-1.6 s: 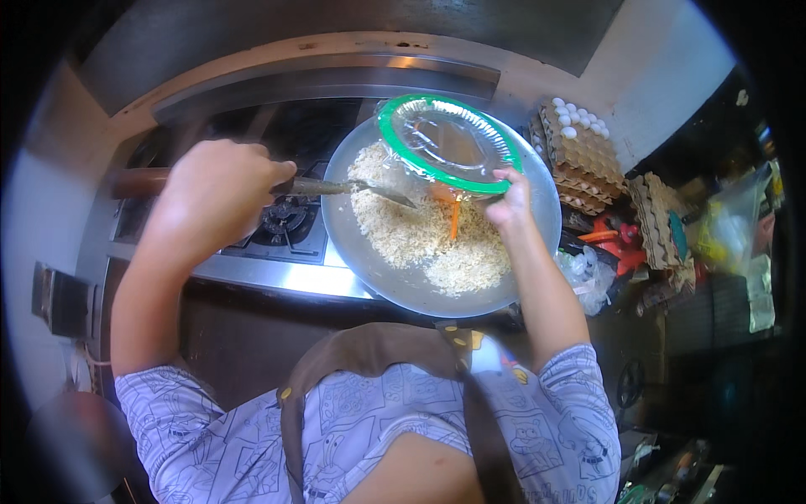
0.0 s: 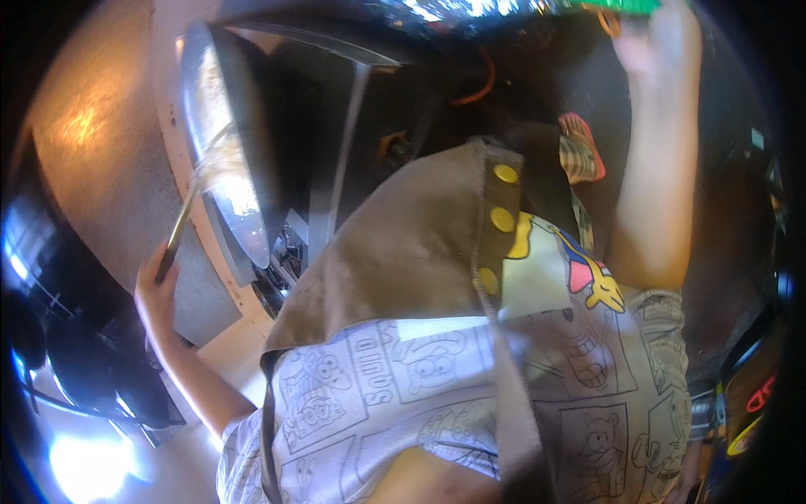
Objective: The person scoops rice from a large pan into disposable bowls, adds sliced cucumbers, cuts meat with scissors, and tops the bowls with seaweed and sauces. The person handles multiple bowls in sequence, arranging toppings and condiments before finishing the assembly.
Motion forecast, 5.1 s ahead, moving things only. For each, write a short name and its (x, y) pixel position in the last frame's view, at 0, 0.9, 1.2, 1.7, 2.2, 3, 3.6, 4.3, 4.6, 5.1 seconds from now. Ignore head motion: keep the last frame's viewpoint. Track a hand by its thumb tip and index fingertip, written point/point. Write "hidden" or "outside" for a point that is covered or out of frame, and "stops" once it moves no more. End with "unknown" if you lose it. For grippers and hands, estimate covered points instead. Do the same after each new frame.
green-rimmed foil plate: (516, 8) (678, 179) (696, 230) (680, 237) (678, 231) (678, 213) (679, 218) (681, 217) (691, 234) hidden
long metal spatula with wooden handle: (184, 217) (252, 236) (252, 236) (252, 236) (252, 236) (252, 236) (278, 218) (284, 142) (286, 224) (286, 224)
orange plastic scoop: (609, 21) hidden hidden hidden hidden hidden hidden hidden (690, 237) hidden
stove burner knob: (398, 149) hidden hidden (414, 133) (420, 134) (574, 301) stops
left hand: (173, 262)/(162, 240) (353, 274)/(356, 255) (493, 272)/(505, 258) (403, 136)/(408, 145) (411, 127)/(410, 137) (364, 226)/(353, 225) (321, 136)/(313, 140) (328, 198)/(312, 178) (400, 275)/(401, 266) (570, 226)/(569, 207)

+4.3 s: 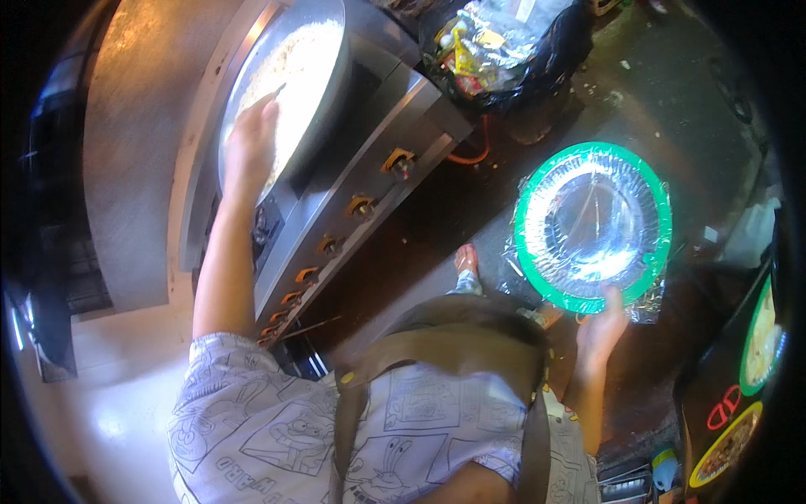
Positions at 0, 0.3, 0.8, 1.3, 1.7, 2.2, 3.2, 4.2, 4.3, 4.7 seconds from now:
green-rimmed foil plate: (593, 227) (599, 228) (744, 228) hidden hidden hidden hidden hidden hidden outside
long metal spatula with wooden handle: (271, 98) (242, 165) stops
orange plastic scoop: hidden (598, 232) (737, 222) hidden hidden hidden hidden hidden hidden hidden
left hand: (272, 109)/(271, 103) (283, 150)/(285, 138) (474, 242)/(479, 231) (616, 57)/(612, 57) unknown
right hand: (608, 282)/(608, 271) (604, 288)/(617, 271) (744, 301)/(746, 284) unknown

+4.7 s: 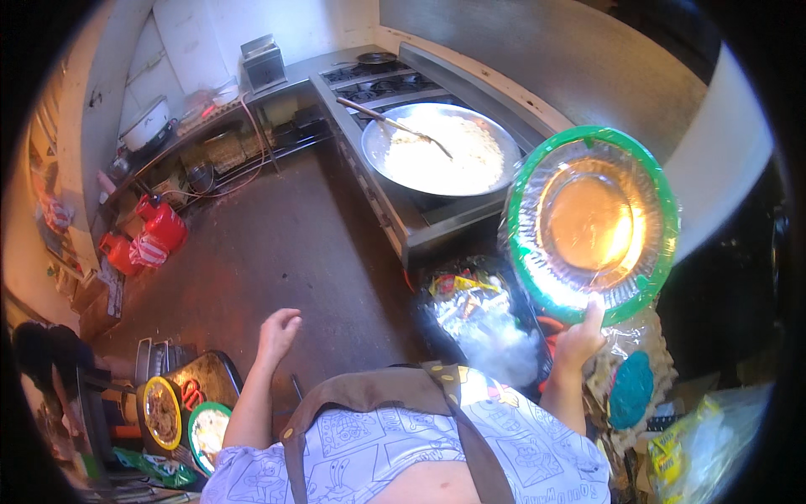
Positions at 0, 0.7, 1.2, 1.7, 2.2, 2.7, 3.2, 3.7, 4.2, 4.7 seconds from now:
green-rimmed foil plate: (592, 226) (516, 170) (517, 210) (502, 178) (477, 216) (485, 201) (487, 211) (464, 215) (448, 172) (413, 151)
long metal spatula with wooden handle: (397, 125) (397, 124) (414, 79) (419, 139) (430, 86) (430, 107) (402, 117) (437, 79) (426, 99) (426, 99)
orange plastic scoop: hidden (534, 218) (513, 211) (489, 203) (452, 203) (423, 205) (421, 208) (421, 189) (420, 167) (434, 160)
left hand: (301, 321)/(300, 314) (396, 126)/(402, 123) (415, 87)/(423, 83) (428, 148)/(422, 147) (433, 95)/(443, 99) (441, 119)/(449, 123) (409, 127)/(403, 127) (451, 106)/(461, 108) (411, 158)/(406, 175) (403, 169)/(401, 184)
right hand: (585, 305)/(590, 295) (475, 204)/(486, 208) (460, 232)/(473, 237) (461, 199)/(478, 203) (420, 227)/(425, 230) (438, 206)/(447, 214) (433, 213)/(444, 220) (400, 232)/(420, 234) (402, 199)/(408, 189) (387, 192)/(392, 186)

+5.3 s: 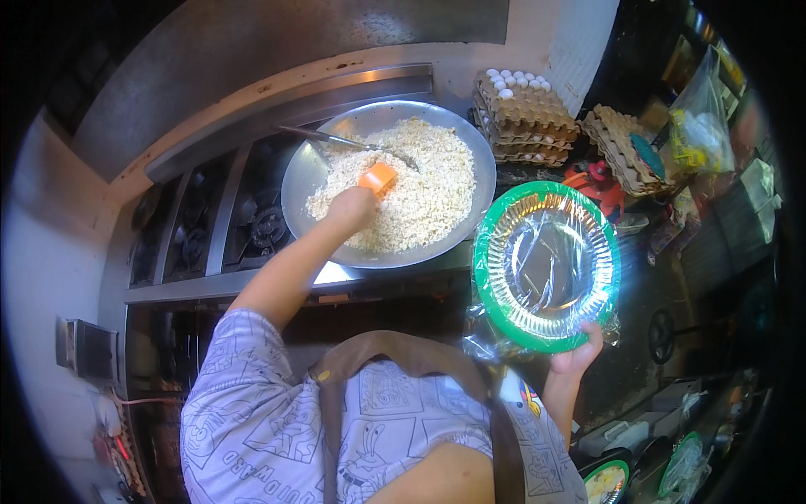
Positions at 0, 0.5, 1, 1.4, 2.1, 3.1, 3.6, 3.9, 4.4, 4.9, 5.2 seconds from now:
green-rimmed foil plate: (547, 267) (507, 235) (489, 209) (478, 197) (522, 232) (500, 254) (586, 315) (568, 276) (632, 346) (665, 399) (666, 400)
green-rimmed foil plate: (681, 466) (681, 466) (681, 466) (681, 466) (681, 466) (681, 466) (681, 466) (681, 466) (681, 466) (668, 427) (688, 371)
orange plastic scoop: (378, 180) (375, 192) (391, 183) (436, 150) (498, 171) (515, 177) (391, 148) stops
left hand: (362, 200)/(360, 202) (380, 194)/(382, 204) (369, 174)/(376, 186) (416, 180)/(410, 182) (436, 209)/(447, 204) (453, 191)/(465, 186) (524, 149)/(538, 169) (562, 238)/(580, 269) (652, 336)/(652, 357) (695, 410)/(708, 406) (704, 346)/(703, 350)
right hand: (586, 325)/(583, 294) (566, 284)/(560, 259) (551, 241)/(538, 222) (528, 211)/(506, 189) (577, 262)/(554, 229) (571, 305)/(553, 266) (604, 358)/(599, 314) (602, 351)/(599, 306) (603, 425)/(626, 403) (600, 453)/(615, 456) (611, 461)/(627, 455)

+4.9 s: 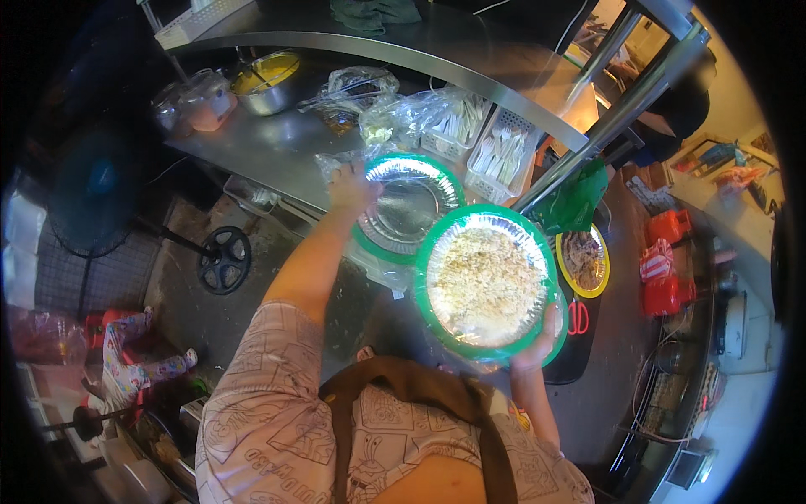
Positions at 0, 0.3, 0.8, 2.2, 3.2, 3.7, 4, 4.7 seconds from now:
green-rimmed foil plate: (486, 282) (459, 262) (463, 248) hidden (443, 226) stops
green-rimmed foil plate: (405, 208) (347, 230) (279, 358) outside outside outside outside outside
left hand: (375, 186)/(359, 167) (306, 220)/(306, 218) (255, 379)/(257, 370) (477, 492)/outside outside outside outside outside
right hand: (555, 305)/(536, 281) (529, 276)/(504, 258) (524, 252)/(502, 242) (379, 407)/(370, 459) (363, 502)/outside outside outside outside

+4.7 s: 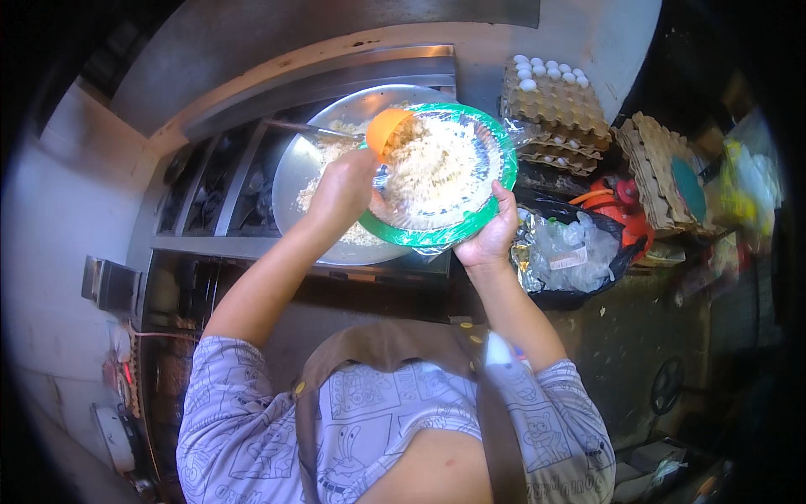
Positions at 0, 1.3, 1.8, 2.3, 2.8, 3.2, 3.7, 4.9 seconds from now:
green-rimmed foil plate: (435, 175) (488, 204) (548, 241) (674, 392) (689, 453) (671, 465) hidden hidden
orange plastic scoop: (390, 134) hidden hidden hidden hidden (321, 159) hidden hidden
left hand: (376, 168)/(377, 160) (310, 126)/(311, 119) (513, 139)/(547, 172) (694, 324)/(694, 352) (717, 407)/(709, 426) (698, 437)/(689, 448) unknown
right hand: (499, 179)/(471, 158) (561, 279)/(544, 233) (567, 329)/(571, 278) (644, 453)/(662, 432) (669, 484)/(654, 503) (658, 490)/(643, 479) unknown

